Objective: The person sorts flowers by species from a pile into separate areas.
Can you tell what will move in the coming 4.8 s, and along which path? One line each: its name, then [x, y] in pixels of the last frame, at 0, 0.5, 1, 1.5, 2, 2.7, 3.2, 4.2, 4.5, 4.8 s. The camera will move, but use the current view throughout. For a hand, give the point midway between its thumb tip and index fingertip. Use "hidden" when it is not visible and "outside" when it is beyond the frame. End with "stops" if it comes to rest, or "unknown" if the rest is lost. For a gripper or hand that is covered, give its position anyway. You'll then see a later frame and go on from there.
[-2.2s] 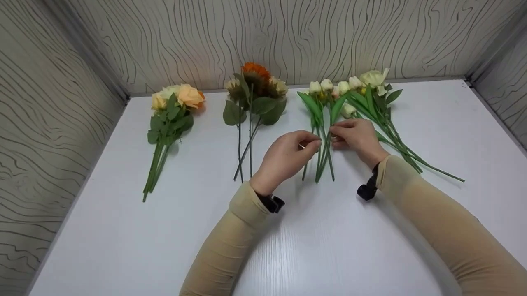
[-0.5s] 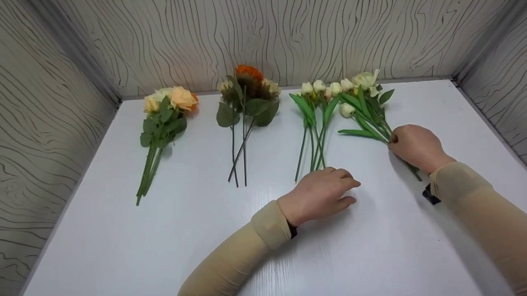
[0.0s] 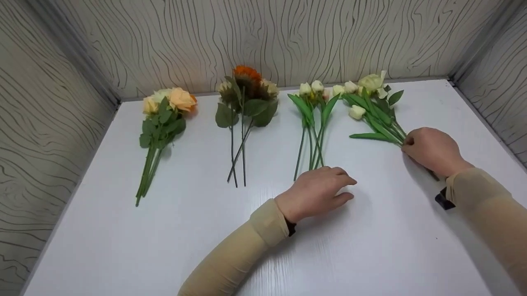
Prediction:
white tulip: [391, 138] [368, 112] [295, 115] [283, 109] [286, 109] [298, 117] [320, 116] [322, 121] stops
left hand: [358, 196] [333, 149] [305, 128] [294, 121] [296, 123] [307, 133] [323, 155] [328, 174] [345, 182] [365, 208]
right hand: [411, 155] [372, 128] [308, 147] [304, 173] [304, 174] [311, 160] [333, 145] [341, 147] [372, 139] [409, 137]

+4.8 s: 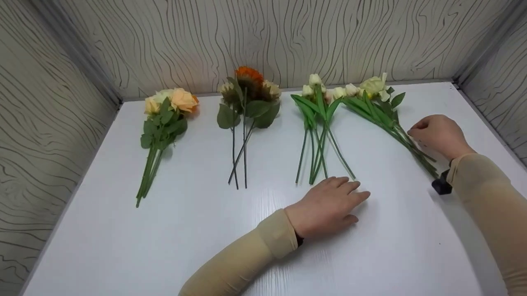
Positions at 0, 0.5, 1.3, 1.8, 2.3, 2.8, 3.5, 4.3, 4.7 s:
cream white rose: [393, 118] [396, 119] [360, 102] [286, 106] [292, 105] [293, 102] [247, 103] [151, 134] [153, 137]
left hand: [367, 211] [366, 213] [335, 152] [303, 127] [302, 125] [303, 131] [260, 133] [156, 153] [156, 159]
right hand: [412, 140] [424, 150] [374, 136] [311, 148] [301, 161] stops

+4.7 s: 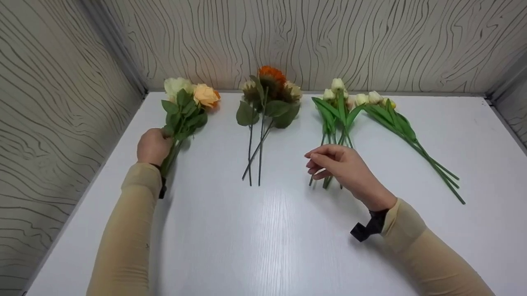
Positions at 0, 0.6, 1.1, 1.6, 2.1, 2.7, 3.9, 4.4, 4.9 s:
yellow tulip: [418, 144] [418, 144] [419, 145] [423, 145] [425, 131] [332, 144] [324, 134] [326, 135] [343, 135]
left hand: [175, 149] [212, 123] [345, 181] [393, 213] [372, 180] [339, 145] [330, 141] [333, 140] [348, 163]
right hand: [315, 165] [341, 157] [427, 153] [437, 161] [429, 149] [341, 163] [328, 177] [336, 165] [351, 155]

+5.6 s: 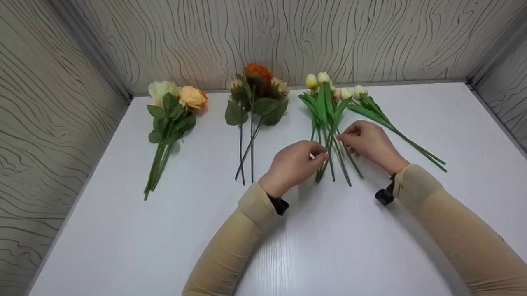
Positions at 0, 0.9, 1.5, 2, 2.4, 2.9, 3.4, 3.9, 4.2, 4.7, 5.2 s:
pale pink tulip: [393, 127] [399, 127] [426, 124] [335, 118] [309, 125] [310, 125] [311, 125] [311, 126] [317, 124] [375, 113] [355, 130]
left hand: [333, 163] [385, 210] [377, 192] [327, 132] [313, 125] [316, 126] [318, 130] [318, 129] [323, 130] [365, 177] [370, 192]
right hand: [349, 144] [421, 148] [440, 144] [356, 143] [328, 154] [318, 163] [318, 163] [320, 160] [326, 154] [377, 131] [363, 145]

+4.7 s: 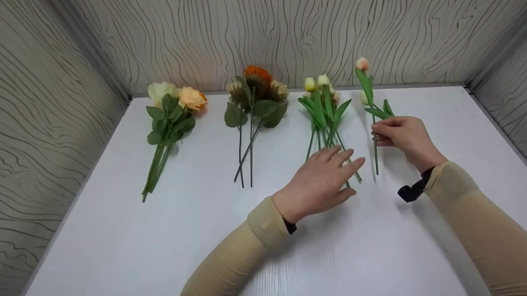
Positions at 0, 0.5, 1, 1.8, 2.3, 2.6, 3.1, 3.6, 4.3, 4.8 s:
pale pink tulip: [374, 118] [355, 133] stops
cream tulip: [390, 114] [390, 114] [390, 114] [411, 135] [413, 136] [415, 121] [348, 122] [303, 128] [310, 130] [312, 125]
left hand: [364, 181] [369, 196] [363, 196] [381, 207] [377, 204] [370, 190] [330, 142] [310, 129] [322, 136] [322, 136]
right hand: [376, 134] [362, 148] [365, 149] [430, 156] [437, 158] [430, 149] [361, 150] [322, 167] [320, 166] [323, 162]

